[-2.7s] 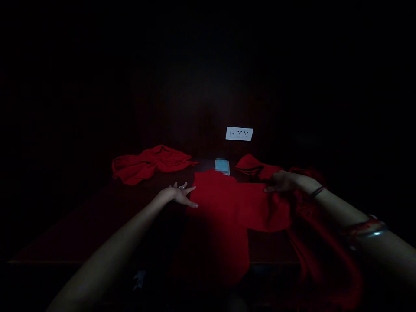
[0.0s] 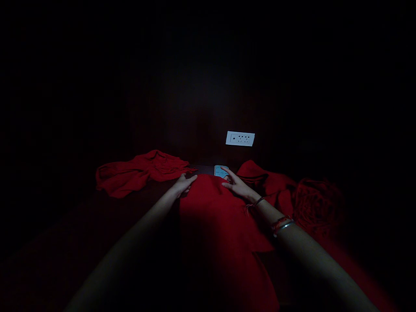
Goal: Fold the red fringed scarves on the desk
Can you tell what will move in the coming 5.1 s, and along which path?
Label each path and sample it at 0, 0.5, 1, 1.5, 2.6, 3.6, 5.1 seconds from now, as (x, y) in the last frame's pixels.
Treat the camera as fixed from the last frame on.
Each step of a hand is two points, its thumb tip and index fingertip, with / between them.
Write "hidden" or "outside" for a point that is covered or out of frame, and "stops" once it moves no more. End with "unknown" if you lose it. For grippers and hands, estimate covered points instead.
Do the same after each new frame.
red fringed scarf: (224, 230) (227, 226) (230, 235) (226, 240) (217, 234) (222, 231) (221, 230)
left hand: (197, 178)/(192, 175) (208, 176)/(206, 172) (193, 173)/(196, 173) (194, 182)/(191, 175) (187, 190)/(181, 177) (191, 168)/(195, 161) (190, 186)/(189, 179)

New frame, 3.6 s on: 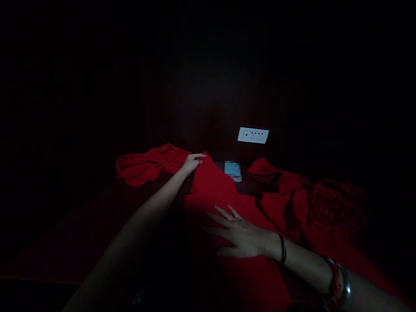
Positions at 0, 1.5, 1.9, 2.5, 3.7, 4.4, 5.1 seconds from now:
red fringed scarf: (231, 225) (231, 224) (231, 225) (235, 228) (248, 240) (251, 245) (250, 240)
left hand: (202, 163)/(206, 156) (201, 180)/(199, 173) (210, 203)/(212, 188) (201, 194)/(207, 181) (223, 212)/(226, 198) (226, 228)/(239, 212) (223, 210)/(226, 208)

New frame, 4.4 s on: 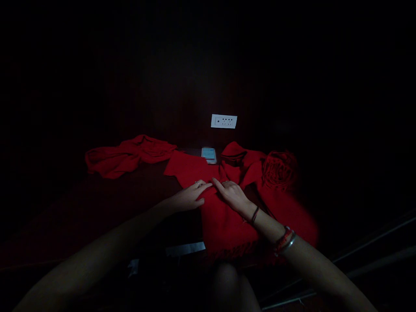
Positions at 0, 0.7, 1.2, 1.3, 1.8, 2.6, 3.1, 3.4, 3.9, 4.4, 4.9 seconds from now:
red fringed scarf: (223, 206) (222, 203) (223, 204) (223, 203) (222, 204) (223, 202) (223, 202) (222, 203) (220, 198) (221, 193) (220, 194)
left hand: (203, 198)/(213, 184) (199, 185)/(202, 183) (199, 203)/(199, 203) (203, 201)/(200, 202) (204, 202)/(202, 196) (197, 197)/(198, 198) (200, 197)/(210, 189) (199, 199)/(202, 183) (193, 183)/(194, 172) (191, 180)/(195, 174) (194, 184)/(193, 172)
right hand: (223, 190)/(213, 179) (222, 191)/(221, 191) (227, 184)/(224, 182) (226, 186)/(223, 184) (223, 186)/(221, 189) (228, 181)/(226, 184) (229, 184)/(224, 176) (222, 186)/(213, 180) (236, 173)/(229, 165) (271, 143)/(265, 133) (238, 150)/(236, 146)

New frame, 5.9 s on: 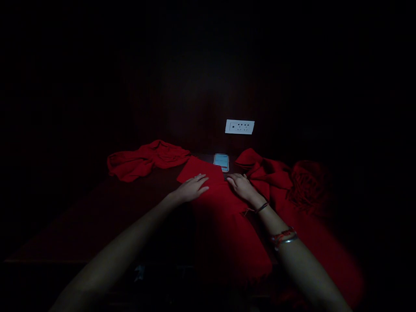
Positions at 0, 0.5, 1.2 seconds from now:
red fringed scarf: (228, 211) (221, 204) (218, 207)
left hand: (208, 187)/(207, 178) (202, 209)/(204, 181) (202, 210)/(202, 181)

